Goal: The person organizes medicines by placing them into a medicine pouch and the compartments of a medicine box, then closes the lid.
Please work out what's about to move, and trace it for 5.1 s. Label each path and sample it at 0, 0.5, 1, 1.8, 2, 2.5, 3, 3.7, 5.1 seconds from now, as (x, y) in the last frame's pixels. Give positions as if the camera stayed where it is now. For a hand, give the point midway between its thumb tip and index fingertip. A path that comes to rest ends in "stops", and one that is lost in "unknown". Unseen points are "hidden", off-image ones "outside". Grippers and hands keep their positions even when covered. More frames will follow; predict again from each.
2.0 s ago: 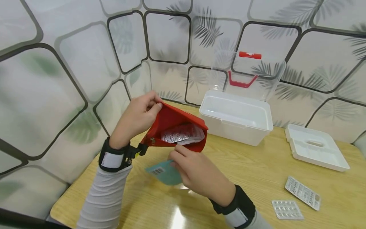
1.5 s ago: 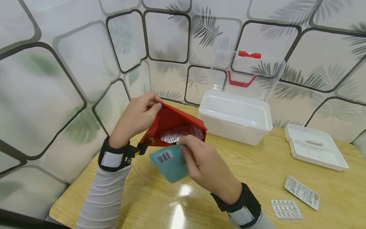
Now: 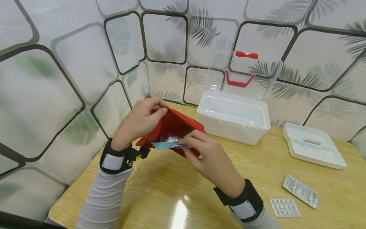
red zipper pouch: (173, 129) (177, 131) (179, 133) (183, 132) (185, 134) (190, 134) (181, 144) (191, 139) (190, 142)
left hand: (168, 110) (172, 114) (176, 117) (178, 116) (180, 116) (182, 117) (187, 124) (185, 131) (183, 141)
right hand: (180, 149) (177, 150) (176, 148) (171, 151) (169, 154) (174, 153) (176, 152) (183, 142) (196, 135)

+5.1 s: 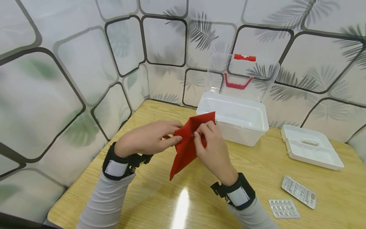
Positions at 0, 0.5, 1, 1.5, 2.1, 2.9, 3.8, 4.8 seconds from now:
red zipper pouch: (189, 142) (187, 146) (187, 150) (191, 144) (186, 126) (211, 113) (231, 92) (241, 106)
left hand: (183, 142) (182, 143) (180, 144) (170, 134) (161, 109) (182, 110) (210, 88) (217, 101)
right hand: (195, 136) (204, 131) (215, 126) (224, 126) (224, 121) (245, 109) (274, 104) (267, 106)

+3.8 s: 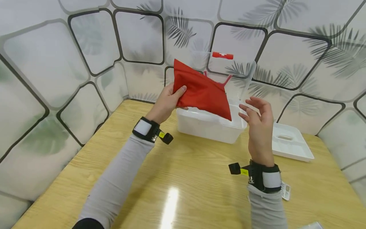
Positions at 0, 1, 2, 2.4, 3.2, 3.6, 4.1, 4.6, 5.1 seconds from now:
red zipper pouch: (201, 92) (213, 106) (212, 116) (215, 118) (219, 118) (212, 116) stops
white compartment tray: (288, 141) (288, 141) (288, 141) (288, 141) (288, 141) (288, 141) (287, 138) (281, 143) (278, 150)
left hand: (187, 87) (197, 100) (195, 118) (197, 117) (200, 112) (252, 118) (276, 151) (265, 155) (259, 159)
right hand: (249, 103) (242, 104) (238, 105) (238, 105) (313, 121) (322, 125) stops

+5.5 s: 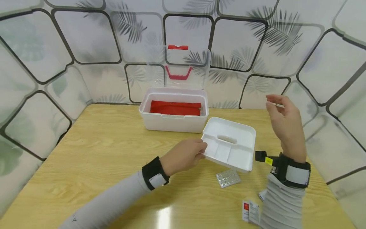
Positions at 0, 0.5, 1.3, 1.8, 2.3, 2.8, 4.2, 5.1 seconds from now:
white compartment tray: (228, 144) (195, 172) (160, 162) stops
long printed blister pack: (239, 160) (239, 160) (239, 160) (239, 160) (239, 160) (239, 160) (208, 142) (161, 142)
left hand: (203, 156) (168, 183) (139, 184) (141, 146) (142, 140) (140, 144) stops
right hand: (267, 98) (254, 99) (240, 102) (235, 104) (231, 107) (224, 138) (207, 134) (159, 136)

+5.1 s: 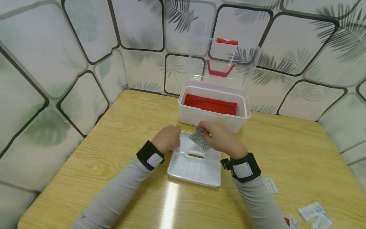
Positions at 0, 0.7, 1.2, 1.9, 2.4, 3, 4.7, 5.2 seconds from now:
long printed blister pack: (201, 139) (195, 145) (197, 146) stops
silver blister pack of round pills: (270, 185) (270, 185) (270, 185) (270, 185) (262, 188) (260, 181) (211, 164) (210, 171)
right hand: (199, 133) (193, 139) (195, 138) (227, 148) (252, 173) (253, 174) (209, 158) (209, 163)

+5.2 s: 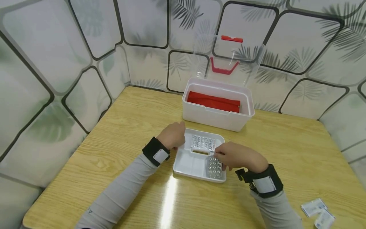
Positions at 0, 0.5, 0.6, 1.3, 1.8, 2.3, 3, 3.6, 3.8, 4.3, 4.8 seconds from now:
small white and red sachets: (292, 220) (292, 220) (292, 220) (292, 220) (292, 220) (292, 220) (292, 226) (264, 194) (245, 178) (203, 168) (186, 164)
right hand: (215, 160) (217, 158) (218, 157) (245, 163) (277, 188) (295, 206) (286, 216) (260, 183) (242, 171) (204, 163) (187, 157)

